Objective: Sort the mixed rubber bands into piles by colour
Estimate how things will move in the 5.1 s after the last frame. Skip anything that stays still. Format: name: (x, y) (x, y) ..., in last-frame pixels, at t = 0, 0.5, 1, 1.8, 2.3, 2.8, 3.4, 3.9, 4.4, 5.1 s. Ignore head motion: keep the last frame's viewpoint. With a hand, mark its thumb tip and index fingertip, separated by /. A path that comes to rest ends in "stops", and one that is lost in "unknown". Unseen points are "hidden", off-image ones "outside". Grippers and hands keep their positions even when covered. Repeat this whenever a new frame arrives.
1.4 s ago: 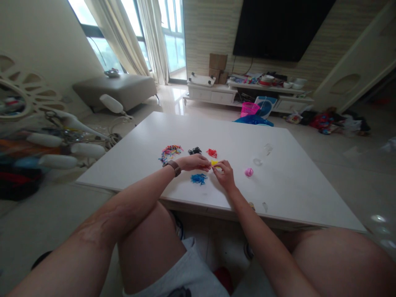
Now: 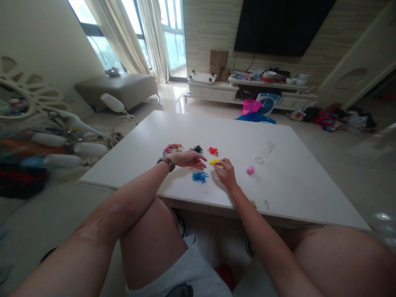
small bunch of mixed rubber bands: (201, 165) (207, 171) (207, 171) (208, 167) (208, 167) (209, 168) (198, 157) (188, 159) (202, 164) (208, 166)
left hand: (204, 161)/(206, 162) (207, 174)/(215, 170) (207, 174)/(215, 169) (209, 169)/(213, 163) (210, 169)/(214, 164) (211, 169)/(213, 168) (203, 158)/(201, 158) (195, 158)/(193, 158) (202, 165)/(207, 160) (208, 168)/(214, 163)
right hand: (215, 166)/(214, 166) (211, 170)/(208, 165) (209, 171)/(208, 169) (224, 163)/(223, 163) (212, 167)/(210, 162) (212, 167)/(211, 166) (213, 166)/(213, 163) (214, 166)/(214, 165) (212, 167)/(212, 164) (212, 169)/(210, 168)

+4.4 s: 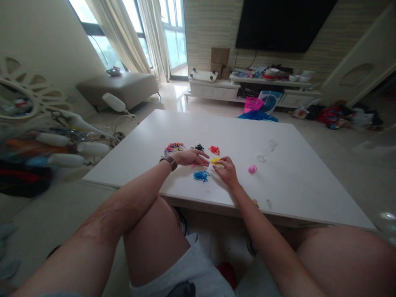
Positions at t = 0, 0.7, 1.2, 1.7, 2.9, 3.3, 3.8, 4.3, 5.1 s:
left hand: (203, 164)/(209, 159) (209, 167)/(215, 162) (208, 162)/(213, 157) (206, 162)/(212, 155) (208, 162)/(209, 155) (210, 164)/(213, 157) (213, 167)/(217, 160) (189, 145)/(187, 142) (174, 151)/(170, 148)
right hand: (214, 166)/(213, 163) (213, 168)/(212, 167) (223, 153)/(223, 155) (211, 160)/(209, 157) (222, 150)/(222, 148) (214, 164)/(212, 160) (215, 165)/(212, 165) (227, 161)/(226, 161) (228, 163)/(227, 164)

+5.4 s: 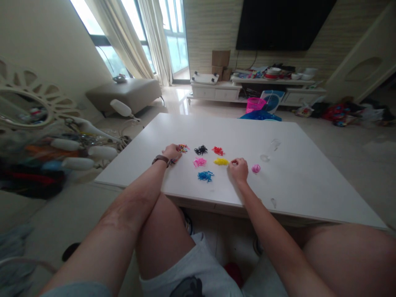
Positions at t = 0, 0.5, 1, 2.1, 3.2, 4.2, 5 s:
pinch of mixed rubber bands: hidden hidden (177, 150) (183, 150) (200, 157) (213, 175) (203, 160)
right hand: (232, 163)/(231, 164) (232, 164)/(231, 165) (232, 164)/(231, 165) (232, 164)/(231, 165) (231, 162)/(230, 163) (214, 172)/(211, 171) (210, 174)/(211, 175)

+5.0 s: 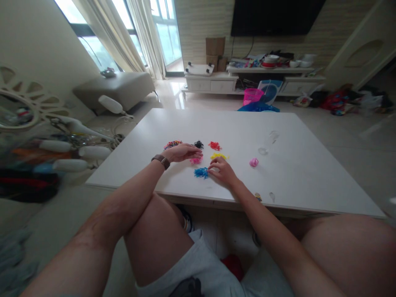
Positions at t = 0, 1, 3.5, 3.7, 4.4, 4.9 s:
small bunch of mostly red rubber bands: hidden hidden hidden (164, 146) (165, 145) (170, 152)
left hand: (198, 150)/(201, 152) (205, 159)/(205, 157) (171, 142)/(168, 144) (164, 141)/(165, 139) (165, 142)/(166, 139) (172, 154)/(171, 153)
right hand: (207, 171)/(208, 171) (213, 162)/(213, 156) (220, 161)/(218, 160) stops

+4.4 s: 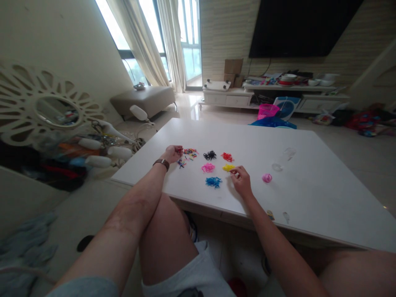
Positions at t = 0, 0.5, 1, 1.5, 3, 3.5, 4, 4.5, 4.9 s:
small bunch of mostly red rubber bands: (181, 152) (185, 159) (185, 158) (201, 163) (216, 165) (218, 167) (216, 165) (218, 165) (220, 167)
red rubber band: hidden hidden hidden hidden (219, 163) (231, 158) hidden hidden hidden
red rubber band: hidden hidden hidden hidden hidden hidden (218, 163) (224, 156) (231, 159)
left hand: (181, 149)/(182, 146) (186, 161)/(185, 160) (186, 160)/(185, 159) (202, 166)/(202, 166) (217, 165)/(221, 162) (217, 165)/(220, 164) (215, 162)/(220, 162) (218, 165)/(220, 163) (220, 165)/(222, 163)
right hand: (232, 174)/(229, 173) (232, 174)/(229, 173) (232, 174)/(229, 174) (231, 174)/(228, 175) (221, 165)/(218, 163) (232, 158)/(232, 157) (219, 165)/(217, 165) (226, 158)/(224, 160) (230, 158)/(231, 160)

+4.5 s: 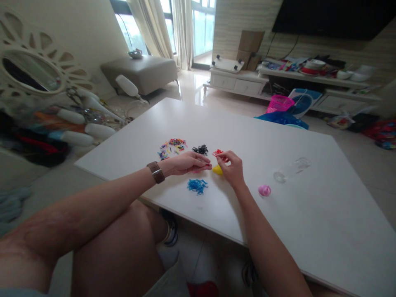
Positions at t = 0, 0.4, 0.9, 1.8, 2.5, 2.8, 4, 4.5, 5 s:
small bunch of mostly red rubber bands: (207, 166) (209, 168) (205, 167) (202, 157) (204, 156) (207, 163) hidden hidden hidden
red rubber band: (217, 155) (225, 158) hidden hidden hidden hidden hidden hidden hidden
left hand: (207, 166)/(210, 163) (210, 166)/(212, 164) (208, 167)/(210, 163) (208, 157)/(205, 157) (204, 151)/(206, 150) (210, 161)/(216, 155) (201, 184)/(203, 183) (180, 144)/(178, 143) (166, 159)/(163, 154)
right hand: (218, 158)/(216, 159) (225, 157)/(225, 159) (208, 168)/(206, 168) (212, 162)/(211, 158) (214, 162)/(212, 159) (211, 164)/(209, 165) (227, 155)/(227, 157) (231, 154)/(230, 156) (232, 155)/(230, 155)

